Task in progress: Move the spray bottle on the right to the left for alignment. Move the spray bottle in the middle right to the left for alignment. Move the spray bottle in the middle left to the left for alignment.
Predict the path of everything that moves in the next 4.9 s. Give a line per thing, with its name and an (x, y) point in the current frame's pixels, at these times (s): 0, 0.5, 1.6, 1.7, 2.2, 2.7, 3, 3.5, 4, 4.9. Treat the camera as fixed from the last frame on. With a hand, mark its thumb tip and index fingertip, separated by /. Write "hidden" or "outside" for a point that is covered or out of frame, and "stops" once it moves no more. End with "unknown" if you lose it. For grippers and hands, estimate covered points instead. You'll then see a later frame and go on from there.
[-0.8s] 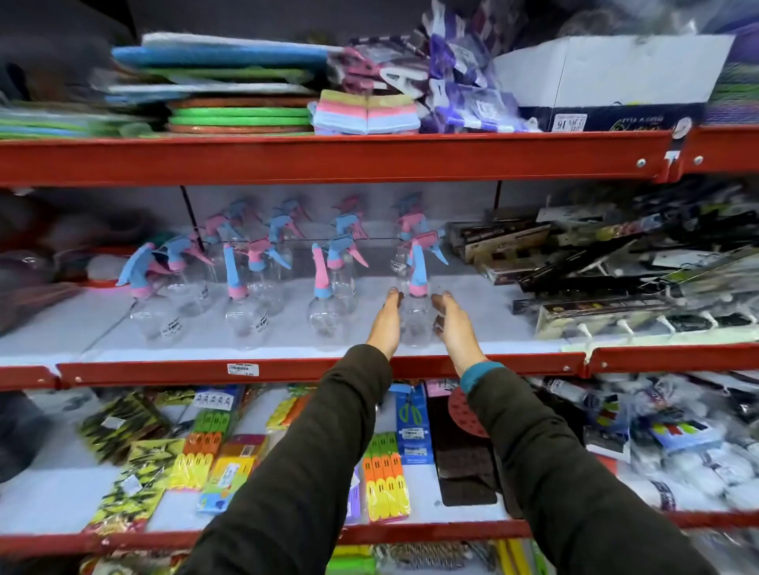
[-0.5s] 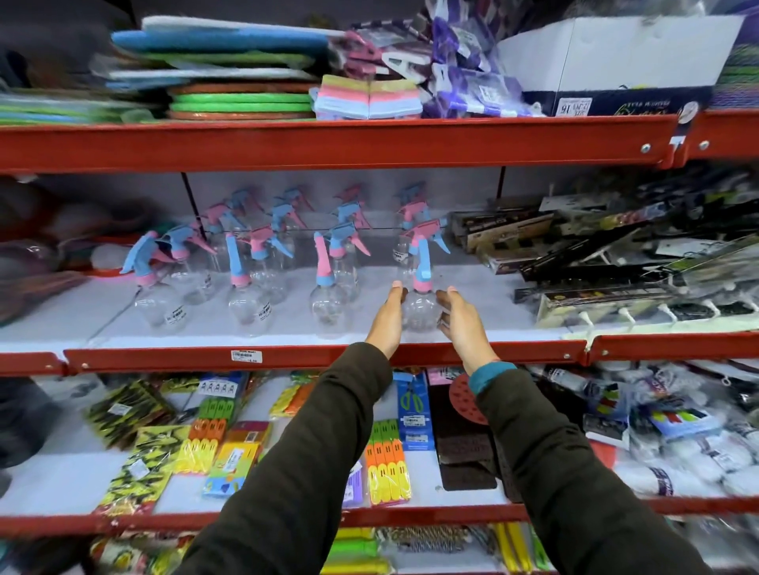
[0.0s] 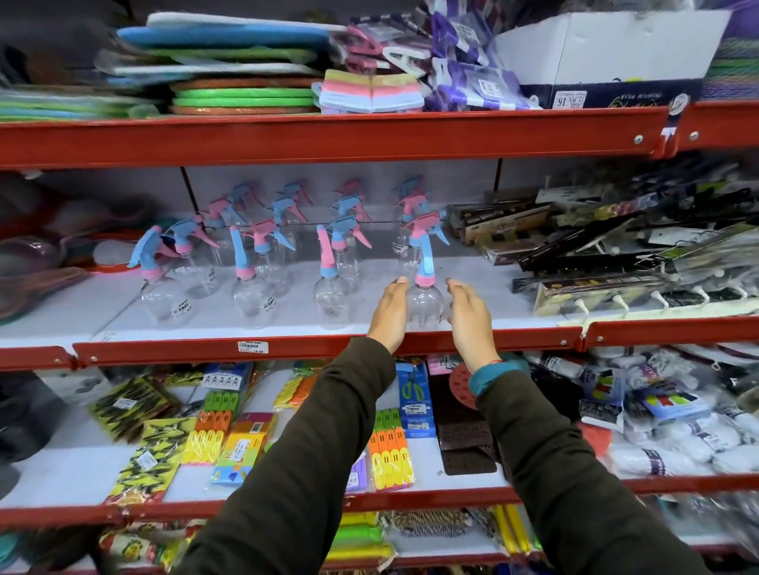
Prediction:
clear spray bottle with blue head: (250, 287) (250, 287) (250, 287) (250, 287) (250, 287) (241, 290) (239, 298) stops
clear spray bottle with blue head: (160, 288) (160, 288) (160, 288) (160, 288) (160, 288) (160, 288) (160, 288) (160, 288) (162, 287) (148, 300)
left hand: (405, 277)/(404, 278) (305, 276)/(310, 269) (300, 283)/(308, 274) (283, 280)/(295, 272) (205, 284)/(212, 273) (214, 278)/(239, 279) (213, 289)/(240, 290) (166, 297)/(186, 283) (117, 267)/(147, 270) (99, 293)/(127, 293)
right hand: (453, 284)/(441, 279) (364, 281)/(355, 274) (353, 287)/(345, 276) (337, 288)/(328, 277) (267, 292)/(260, 280) (246, 284)/(246, 283) (245, 297)/(250, 292) (210, 306)/(207, 293) (160, 277)/(168, 278) (148, 293)/(154, 289)

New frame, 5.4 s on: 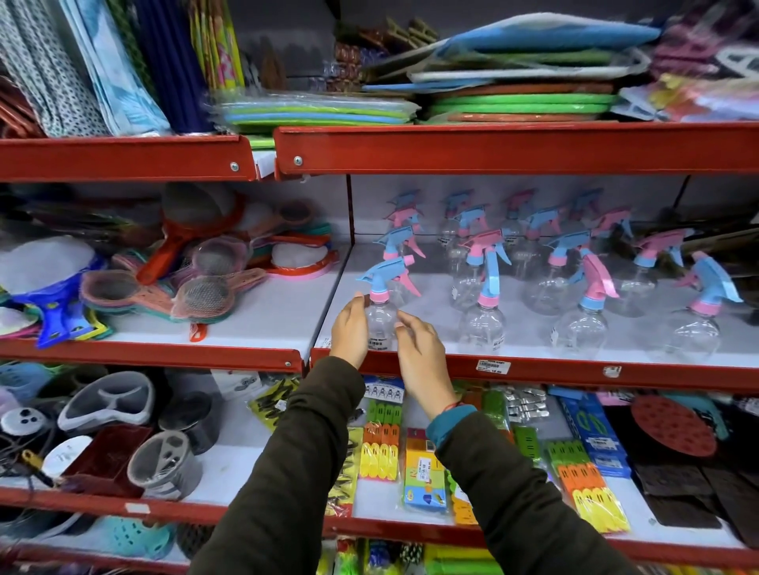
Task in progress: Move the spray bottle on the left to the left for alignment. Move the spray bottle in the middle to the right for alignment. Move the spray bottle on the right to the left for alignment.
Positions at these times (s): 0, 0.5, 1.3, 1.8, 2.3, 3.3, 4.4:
left hand: (362, 292)/(375, 298) (360, 304)/(370, 303) (477, 310)/(471, 305) (477, 291)/(489, 304) (464, 306)/(466, 304) (596, 304)/(581, 306) (572, 314)/(554, 305)
right hand: (401, 325)/(398, 312) (396, 319)/(398, 304) (514, 310)/(504, 299) (513, 324)/(514, 311) (509, 322)/(504, 308) (637, 312)/(605, 309) (636, 327)/(619, 312)

